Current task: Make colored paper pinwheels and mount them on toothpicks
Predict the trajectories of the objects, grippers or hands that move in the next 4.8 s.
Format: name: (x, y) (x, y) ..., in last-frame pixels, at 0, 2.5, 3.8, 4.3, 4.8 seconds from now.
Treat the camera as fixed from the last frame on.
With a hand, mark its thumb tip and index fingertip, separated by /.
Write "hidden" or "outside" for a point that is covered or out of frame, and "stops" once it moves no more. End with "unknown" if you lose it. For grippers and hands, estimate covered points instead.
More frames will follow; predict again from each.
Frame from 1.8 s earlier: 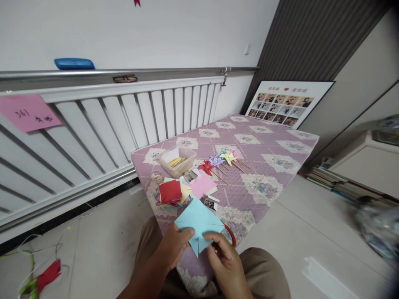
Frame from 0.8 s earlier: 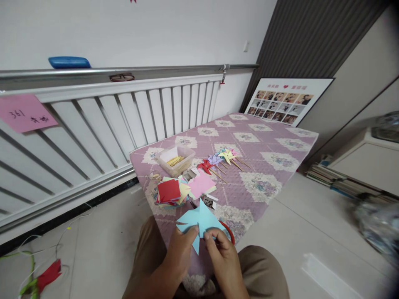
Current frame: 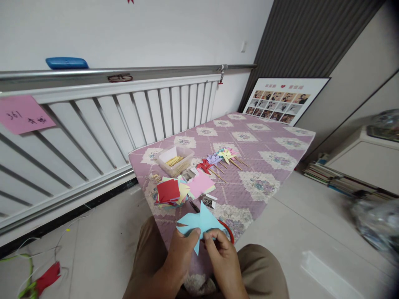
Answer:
light blue paper pinwheel: (201, 226) (199, 219) (205, 239) (201, 242) (200, 242)
right hand: (205, 234)/(205, 243) (212, 244)/(210, 231) (211, 245)/(216, 258) (207, 246)/(210, 260) (205, 247)/(207, 260)

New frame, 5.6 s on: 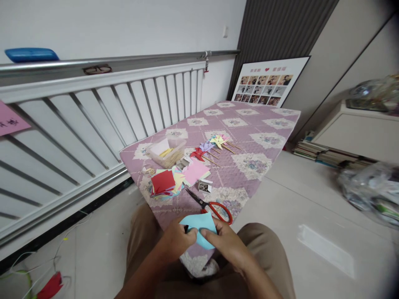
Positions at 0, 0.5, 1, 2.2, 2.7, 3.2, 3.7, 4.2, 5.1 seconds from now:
light blue paper pinwheel: (199, 228) (202, 229) (200, 227) (202, 231) (201, 229) (201, 226) (203, 227) (204, 220) (204, 220)
left hand: (193, 230)/(199, 227) (197, 231)/(197, 235) (196, 228)/(197, 230) (196, 233)/(199, 233) (197, 232)/(199, 233) (197, 229)/(200, 229) (198, 230)/(203, 230) (199, 229)/(201, 224) (205, 218)/(204, 218)
right hand: (199, 230)/(197, 226) (202, 232)/(200, 233) (206, 225)/(202, 224) (206, 232)/(211, 242) (205, 229)/(210, 239) (204, 226)/(214, 198) (203, 228)/(213, 200) (207, 218)/(217, 203) (207, 218)/(217, 206)

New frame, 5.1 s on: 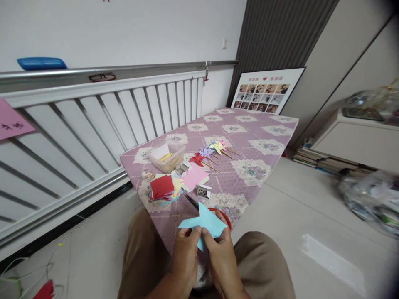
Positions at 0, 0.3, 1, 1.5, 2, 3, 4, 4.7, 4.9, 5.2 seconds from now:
light blue paper pinwheel: (202, 226) (201, 225) (197, 239) (196, 238) (197, 239) (191, 236) (197, 234) (195, 232) stops
left hand: (202, 224)/(202, 224) (198, 224)/(199, 222) (190, 235)/(190, 239) (188, 237)/(187, 241) (189, 238)/(187, 242) (188, 236)/(189, 237) (194, 235)/(197, 236) (193, 232)/(197, 234) stops
right hand: (205, 224)/(215, 212) (208, 225)/(212, 213) (203, 225)/(202, 222) (201, 226)/(203, 231) (214, 206)/(212, 213) (205, 243)/(204, 250) (203, 234)/(207, 244) (201, 231)/(202, 224) (199, 230)/(204, 199) (198, 231)/(200, 197)

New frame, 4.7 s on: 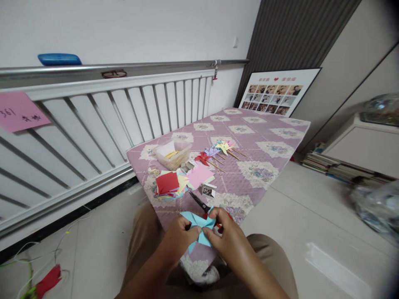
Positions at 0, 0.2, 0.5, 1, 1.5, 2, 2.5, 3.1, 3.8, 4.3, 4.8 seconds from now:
light blue paper pinwheel: (201, 228) (201, 227) (199, 226) (199, 225) (196, 225) (190, 208) (189, 207) (189, 207) (189, 208) (192, 215) (197, 220)
small metal pin: hidden hidden hidden hidden hidden hidden hidden hidden (201, 198) (199, 209) (198, 225)
left hand: (199, 229)/(202, 231) (199, 227)/(203, 229) (198, 227)/(200, 230) (197, 228)/(199, 227) (195, 225)/(198, 225) (190, 205)/(190, 207) (189, 205)/(190, 206) (188, 205)/(189, 206) (188, 206)/(189, 206) (192, 217)/(194, 217) (196, 221)/(198, 226)
right hand: (207, 228)/(208, 221) (205, 227)/(211, 197) (204, 227)/(207, 195) (203, 225)/(205, 196) (199, 226)/(201, 201) (214, 192)/(212, 196) (209, 190)/(207, 192) (203, 190)/(206, 189) (202, 195)/(204, 201) (198, 220)/(197, 224) (203, 226)/(200, 230)

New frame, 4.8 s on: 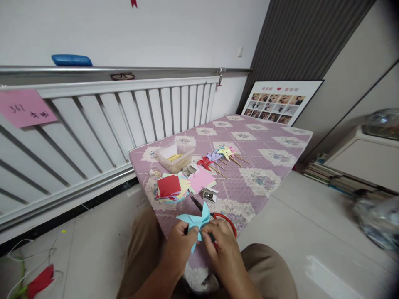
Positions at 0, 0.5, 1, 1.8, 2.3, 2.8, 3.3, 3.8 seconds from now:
light blue paper pinwheel: (199, 225) (203, 228) (203, 228) (202, 231) (203, 233) (205, 236) stops
left hand: (198, 226)/(199, 232) (201, 230)/(203, 234) (200, 231)/(202, 236) (196, 233)/(199, 236) (198, 235)/(200, 236) (197, 236)/(201, 237) (197, 239)/(202, 241) (196, 241)/(200, 244)
right hand: (205, 231)/(202, 236) (207, 234)/(205, 240) (208, 235)/(207, 242) (205, 235)/(213, 238) (204, 236)/(202, 227) (206, 238)/(202, 231) (208, 240)/(204, 236) (206, 240)/(202, 235)

